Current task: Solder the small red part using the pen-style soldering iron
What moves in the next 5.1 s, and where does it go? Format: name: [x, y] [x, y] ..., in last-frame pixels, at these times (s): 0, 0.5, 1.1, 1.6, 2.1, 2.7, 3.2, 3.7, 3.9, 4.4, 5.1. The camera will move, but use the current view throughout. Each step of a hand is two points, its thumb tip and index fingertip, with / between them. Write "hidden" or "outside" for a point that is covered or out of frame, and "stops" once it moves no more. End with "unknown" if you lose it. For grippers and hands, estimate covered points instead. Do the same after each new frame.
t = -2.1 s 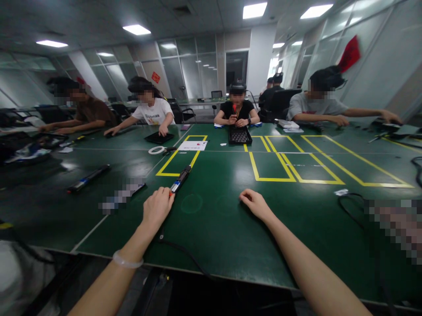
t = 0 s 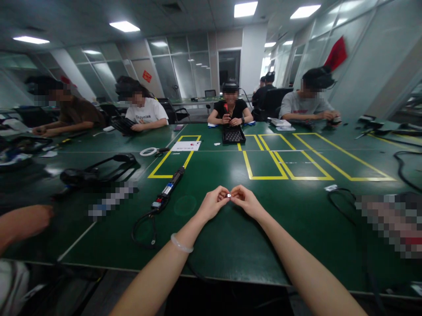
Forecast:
black pen-style soldering iron: [169, 187] [169, 187] [169, 187] [169, 187] [171, 186] [172, 186] [174, 186] [191, 185] [209, 183] [228, 184] [236, 183]
small red part: [229, 196] [230, 196] [229, 195] [231, 197] [230, 197] [228, 198] [228, 199] [228, 199] [229, 198] [228, 199] [238, 191]
left hand: [230, 199]/[230, 195] [229, 197]/[230, 194] [229, 196]/[230, 193] [230, 198]/[232, 195] [178, 195]/[170, 184] [174, 201]/[166, 194] [177, 201]/[168, 194] [196, 201]/[187, 196] [213, 201]/[204, 194] [232, 203]/[223, 194] [241, 194]/[231, 189]
right hand: [230, 198]/[231, 195] [230, 197]/[232, 195] [231, 196]/[231, 194] [232, 197]/[233, 195] [231, 198]/[232, 196] [229, 200]/[231, 198] [230, 201]/[230, 199] [230, 201]/[231, 200] [231, 201]/[230, 197] [231, 201]/[231, 197] [240, 188]/[237, 188]

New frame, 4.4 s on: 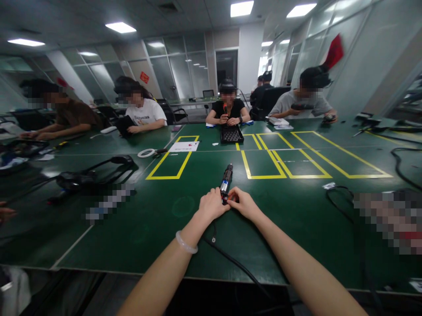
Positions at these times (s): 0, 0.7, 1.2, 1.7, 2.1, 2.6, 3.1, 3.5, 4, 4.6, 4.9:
black pen-style soldering iron: [226, 184] [233, 183] [240, 179] [206, 176] [171, 184] [158, 188] stops
small red part: [226, 200] [235, 191] [243, 185] hidden hidden hidden hidden [229, 196] stops
left hand: [230, 204]/[220, 194] [238, 194]/[228, 189] [240, 192]/[234, 181] [208, 188]/[200, 181] [172, 195]/[164, 188] [159, 202]/[153, 200] [181, 189]/[178, 190] [230, 190]/[231, 189] [229, 191]/[232, 189] [229, 197]/[230, 194] [223, 194]/[225, 191]
right hand: [228, 202]/[228, 198] [237, 188]/[234, 189] [246, 186]/[243, 184] [245, 188]/[241, 187] [242, 189]/[239, 189] [240, 191]/[236, 190] [239, 191]/[236, 189] [230, 198]/[228, 193] [230, 195]/[231, 198] [230, 197]/[230, 194] [229, 198]/[229, 196]

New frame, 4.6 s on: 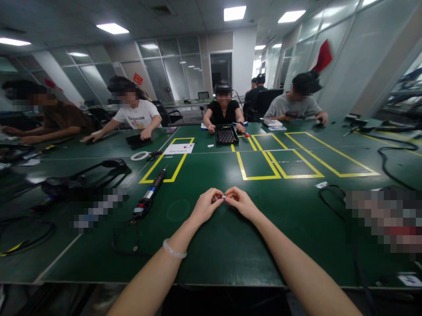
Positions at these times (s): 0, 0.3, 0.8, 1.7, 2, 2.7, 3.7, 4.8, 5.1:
black pen-style soldering iron: [150, 193] [150, 193] [150, 193] [170, 191] [195, 189] [217, 187] stops
left hand: [224, 200]/[225, 197] [218, 196]/[219, 193] [154, 205]/[137, 196] [179, 208]/[170, 204] [202, 208]/[193, 198] [222, 205]/[212, 188] [222, 201]/[211, 198] stops

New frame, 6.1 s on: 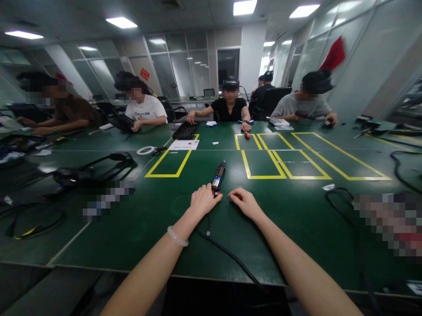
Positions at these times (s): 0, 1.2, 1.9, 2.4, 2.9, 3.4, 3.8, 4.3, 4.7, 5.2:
black pen-style soldering iron: [217, 181] [163, 180] [163, 180] [163, 180] [163, 180] [163, 180] [163, 180] [164, 179] [180, 183] [216, 183]
left hand: [222, 195]/[211, 188] [167, 192]/[157, 187] [178, 185]/[176, 185] [226, 193]/[228, 186] [227, 198]/[228, 193] [223, 196]/[225, 195] [181, 189]/[175, 178] [170, 192]/[160, 189] [187, 197]/[178, 195] [222, 201]/[213, 193]

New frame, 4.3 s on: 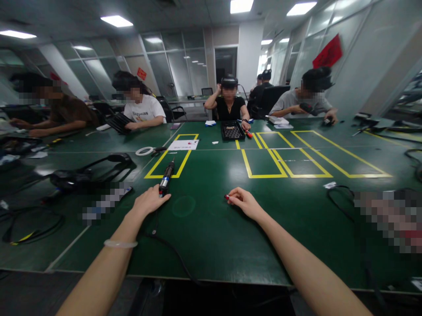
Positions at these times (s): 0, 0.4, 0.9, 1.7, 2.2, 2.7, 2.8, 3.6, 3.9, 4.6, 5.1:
black pen-style soldering iron: [166, 180] [182, 184] [219, 184] [221, 185] [222, 185] [222, 184] [222, 184] [193, 176] [178, 178] [157, 183] [157, 184]
left hand: [171, 194]/[161, 190] [189, 198]/[179, 196] [225, 201]/[215, 194] [227, 203]/[218, 195] [227, 203]/[218, 195] [226, 198]/[216, 194] [225, 198]/[215, 194] [197, 188]/[187, 186] [182, 188]/[173, 187] [159, 197]/[153, 192] [179, 190]/[178, 190]

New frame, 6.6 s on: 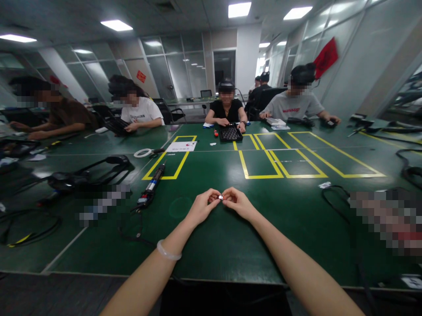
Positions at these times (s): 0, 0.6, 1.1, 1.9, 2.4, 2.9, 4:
black pen-style soldering iron: [152, 185] [152, 185] [152, 185] [182, 190] [216, 187] [218, 186] [203, 177]
left hand: [220, 200]/[222, 197] [219, 199]/[219, 194] [158, 197]/[144, 191] [188, 207]/[178, 201] [220, 207]/[213, 198] [222, 204]/[214, 194] [204, 188]/[196, 183]
right hand: [223, 202]/[222, 197] [224, 201]/[224, 198] [225, 202]/[225, 199] [223, 204]/[222, 200] [222, 204]/[222, 201] [221, 203]/[219, 204] [230, 197]/[227, 198]

